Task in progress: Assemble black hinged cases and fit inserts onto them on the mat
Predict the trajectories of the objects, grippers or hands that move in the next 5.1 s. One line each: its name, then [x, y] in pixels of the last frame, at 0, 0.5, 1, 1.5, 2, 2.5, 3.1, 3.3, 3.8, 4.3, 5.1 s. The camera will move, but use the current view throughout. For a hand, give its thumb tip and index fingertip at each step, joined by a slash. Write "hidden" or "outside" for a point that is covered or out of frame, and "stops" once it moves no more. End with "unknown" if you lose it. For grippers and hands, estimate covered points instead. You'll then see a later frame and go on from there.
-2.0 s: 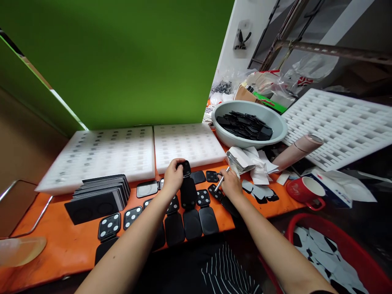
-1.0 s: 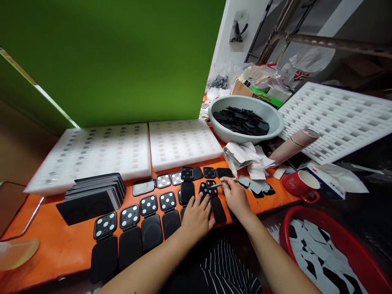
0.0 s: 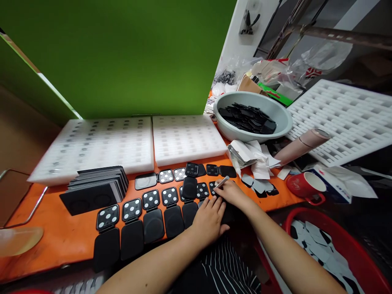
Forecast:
thin metal rod tool: [222, 183] [253, 176] [255, 186] [209, 145] [213, 145] stops
black hinged case: [190, 180] [190, 180] [190, 180] [190, 180] [189, 177] [188, 181] [217, 162] stops
small white glue bottle: [236, 166] [236, 166] [236, 166] [236, 166] [236, 166] [236, 166] [236, 166] [236, 166] [236, 166] [234, 163] [230, 212]
left hand: [232, 229]/[226, 203] [227, 226]/[226, 204] [226, 227]/[227, 206] [199, 221]/[207, 207] [193, 187]/[185, 170] [188, 187]/[188, 181] [166, 203]/[169, 197] [156, 212]/[160, 208] [198, 230]/[200, 205] [200, 230]/[206, 208] [222, 219]/[232, 203]
right hand: [216, 188]/[216, 191] [234, 183]/[235, 183] [240, 175]/[233, 181] [203, 146]/[207, 148] [216, 185]/[213, 186] [209, 189]/[206, 188] [226, 180]/[224, 180] [229, 185]/[227, 187] [202, 231]/[198, 203] [237, 168]/[235, 160] [220, 198]/[219, 205]

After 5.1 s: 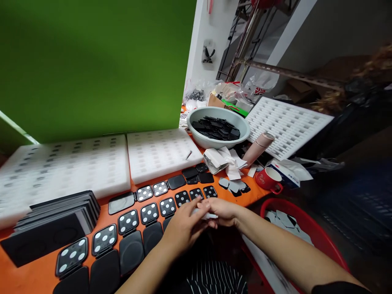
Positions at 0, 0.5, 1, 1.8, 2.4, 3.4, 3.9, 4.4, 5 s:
small white glue bottle: [208, 215] [191, 208] [192, 208] [195, 216] [189, 218] [187, 217] [188, 210] [224, 186] [221, 183]
crumpled white tissue: [233, 171] [233, 170] [237, 168] [199, 203] [198, 207] [216, 166] [220, 157] stops
left hand: [202, 223]/[208, 206] [194, 210]/[196, 204] [194, 209]/[197, 205] [197, 218]/[203, 218] [192, 217]/[198, 209] [191, 219]/[193, 211] [191, 215]/[191, 206] [217, 230]/[219, 212] [218, 233]/[219, 212]
right hand: [198, 203]/[198, 211] [237, 166]/[238, 169] [239, 166]/[239, 168] [201, 205]/[198, 203] [196, 199]/[194, 205] unknown

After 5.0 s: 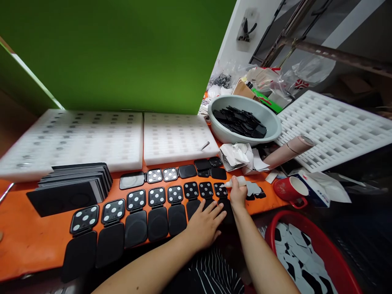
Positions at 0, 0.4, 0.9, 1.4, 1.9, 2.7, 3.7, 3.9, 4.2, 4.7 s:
small white glue bottle: [236, 182] [236, 182] [236, 182] [237, 186] [237, 185] [219, 184] [206, 182] [205, 182] [205, 182] [203, 179]
left hand: [223, 233]/[228, 213] [222, 229]/[227, 212] [222, 224]/[227, 213] [222, 224]/[227, 212] [222, 224]/[226, 213] [220, 224]/[225, 214] [201, 230]/[203, 213] stops
right hand: [234, 176]/[231, 181] [233, 176]/[231, 181] [233, 176]/[231, 181] [234, 180]/[232, 185] [234, 179]/[232, 184] [215, 179]/[215, 186] [200, 179]/[201, 185] [198, 180]/[199, 184] [198, 179]/[200, 183] [197, 175]/[198, 179]

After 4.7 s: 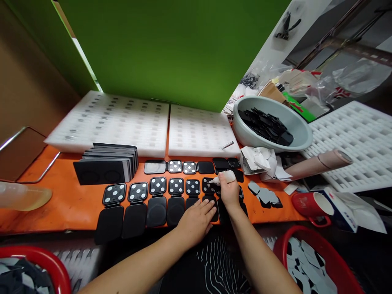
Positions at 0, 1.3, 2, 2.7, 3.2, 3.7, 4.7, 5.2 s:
small white glue bottle: [225, 177] [192, 179] [186, 174] [169, 176] [165, 171] [147, 180] [124, 180] [114, 178]
left hand: [213, 225]/[217, 209] [195, 224]/[199, 212] [190, 220]/[195, 212] [174, 217]/[178, 217] [175, 217]/[177, 218] [154, 221]/[155, 225] [133, 219]/[131, 226] [133, 217]/[131, 226]
right hand: [219, 172]/[218, 177] [185, 176]/[188, 183] [179, 172]/[183, 175] [160, 175]/[165, 179] [155, 170]/[161, 174] [136, 182]/[143, 185] [111, 183]/[120, 187] [102, 181]/[111, 183]

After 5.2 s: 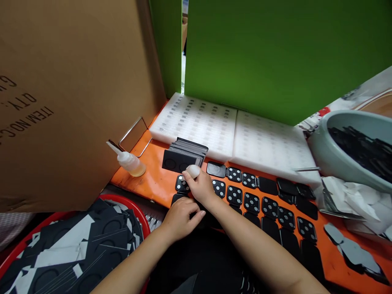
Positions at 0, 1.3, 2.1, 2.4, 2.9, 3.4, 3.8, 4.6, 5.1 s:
small white glue bottle: [192, 171] [281, 186] [253, 166] [256, 167] [260, 170] [268, 173] [273, 176] [316, 204] [336, 219]
left hand: [203, 212]/[198, 218] [232, 208]/[230, 208] [234, 183]/[232, 177] [233, 183]/[232, 177] [231, 181]/[231, 176] [259, 205]/[256, 194] [256, 203]/[253, 194] [259, 199]/[257, 198] [261, 207]/[259, 205]
right hand: [185, 172]/[188, 175] [277, 180]/[277, 183] [249, 162]/[247, 166] [252, 163]/[248, 167] [257, 165]/[252, 169] [265, 168]/[262, 171] [268, 171]/[264, 174] [323, 201]/[315, 196] [344, 216]/[337, 215]

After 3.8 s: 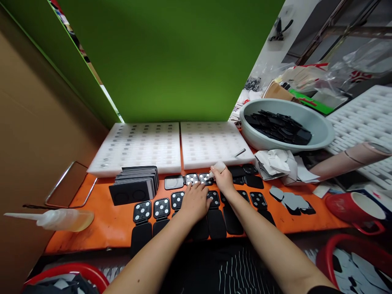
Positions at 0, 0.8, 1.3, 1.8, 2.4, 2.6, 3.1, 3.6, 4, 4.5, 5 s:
small white glue bottle: [218, 168] [248, 179] [265, 184] [287, 184] stops
flat black insert: hidden hidden hidden hidden hidden hidden [278, 191] [278, 195] [261, 199] [258, 200] [257, 199]
left hand: [211, 198]/[209, 191] [207, 196]/[208, 194] [211, 202]/[212, 200] [215, 205]/[217, 202] [225, 210]/[226, 208] [224, 211]/[225, 208] [225, 210]/[227, 207] [270, 244]/[270, 231] [276, 247]/[268, 219] [274, 249]/[268, 219] [272, 249]/[268, 219]
right hand: [211, 166]/[212, 170] [250, 175]/[246, 172] [268, 179]/[264, 181] [290, 182]/[289, 181] [292, 181]/[289, 179] [290, 181]/[286, 178] [281, 195]/[281, 191] [284, 196]/[283, 200] [268, 199]/[271, 204] [265, 198]/[265, 204] [263, 199]/[266, 205]

